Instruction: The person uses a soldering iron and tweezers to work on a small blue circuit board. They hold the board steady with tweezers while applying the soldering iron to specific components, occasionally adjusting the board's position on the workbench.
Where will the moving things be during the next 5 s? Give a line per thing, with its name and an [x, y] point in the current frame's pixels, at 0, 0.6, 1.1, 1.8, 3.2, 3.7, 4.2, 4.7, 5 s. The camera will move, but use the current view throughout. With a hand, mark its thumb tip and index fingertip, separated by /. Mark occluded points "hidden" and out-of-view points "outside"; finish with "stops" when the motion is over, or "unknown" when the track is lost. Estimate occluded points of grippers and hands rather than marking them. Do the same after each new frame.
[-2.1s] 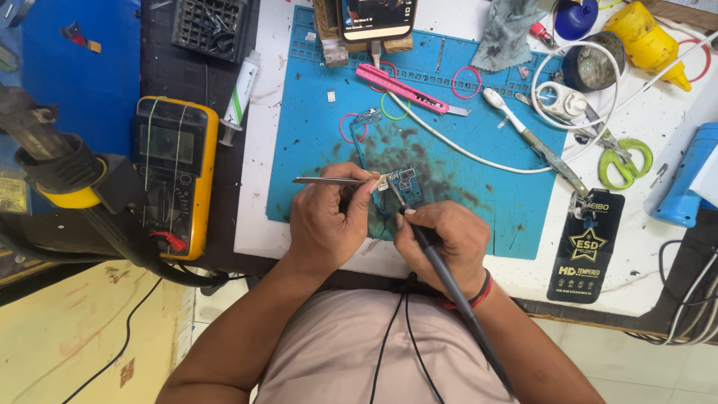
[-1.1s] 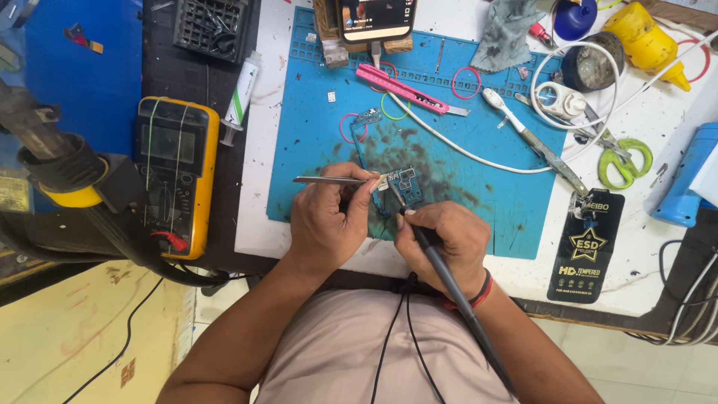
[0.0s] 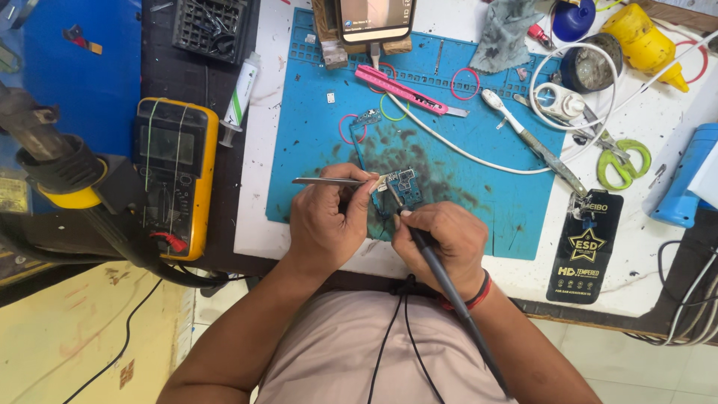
black soldering iron: [442, 278] [442, 278] [442, 278] [441, 278] [453, 263] stops

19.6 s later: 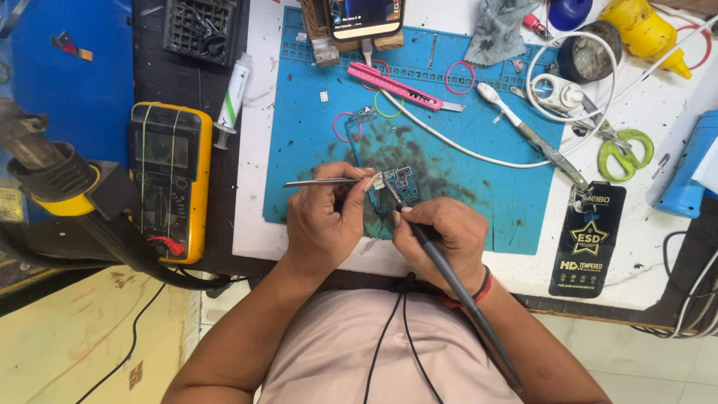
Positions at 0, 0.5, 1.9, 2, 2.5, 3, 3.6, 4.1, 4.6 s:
black soldering iron: [445, 270] [446, 271] [445, 270] [446, 267] [447, 268] [454, 260] stops

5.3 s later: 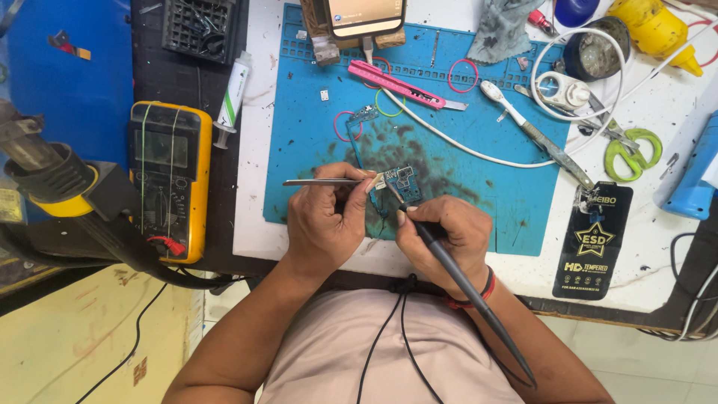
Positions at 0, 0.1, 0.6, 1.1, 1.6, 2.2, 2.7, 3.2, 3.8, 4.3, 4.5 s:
black soldering iron: [452, 267] [452, 267] [450, 268] [446, 270] [448, 272] [447, 272] [444, 272] [444, 272] [444, 273] [447, 267] [471, 254]
right hand: [401, 216]/[416, 216] [404, 214]/[418, 214] [402, 215]/[417, 215] [399, 217]/[413, 216] [399, 216]/[417, 216] [398, 215]/[415, 214] [397, 216]/[413, 215] [397, 215]/[412, 215] [397, 214]/[410, 214] [398, 214]/[412, 212] [421, 205]/[437, 197]

